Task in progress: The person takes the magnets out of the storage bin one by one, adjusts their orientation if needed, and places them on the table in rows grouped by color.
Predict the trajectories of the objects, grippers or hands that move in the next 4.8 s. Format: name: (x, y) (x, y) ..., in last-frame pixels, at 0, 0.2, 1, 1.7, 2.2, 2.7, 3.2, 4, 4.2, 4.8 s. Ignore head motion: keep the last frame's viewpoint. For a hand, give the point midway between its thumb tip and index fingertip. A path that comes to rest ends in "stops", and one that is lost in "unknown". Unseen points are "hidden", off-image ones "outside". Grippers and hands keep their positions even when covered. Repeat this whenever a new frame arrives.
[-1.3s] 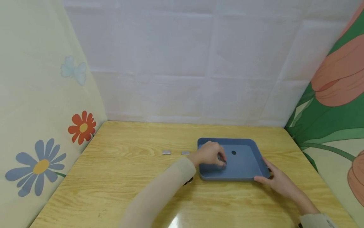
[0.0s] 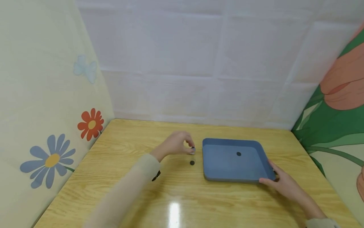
round black magnet: (193, 149) (185, 147) (180, 157) (179, 162) stops
left hand: (188, 151) (180, 149) (175, 159) (177, 159) (197, 151) (214, 148) (226, 149) (234, 153) stops

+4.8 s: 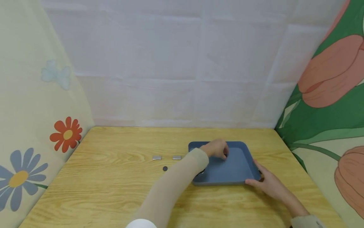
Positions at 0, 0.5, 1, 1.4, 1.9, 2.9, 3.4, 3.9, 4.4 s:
round black magnet: hidden hidden (225, 151) (221, 149) (204, 147) (155, 150) (152, 158) (152, 165) (154, 168)
left hand: (221, 157) (222, 159) (220, 151) (215, 150) (200, 149) (151, 152) (148, 161) (147, 167) (149, 169)

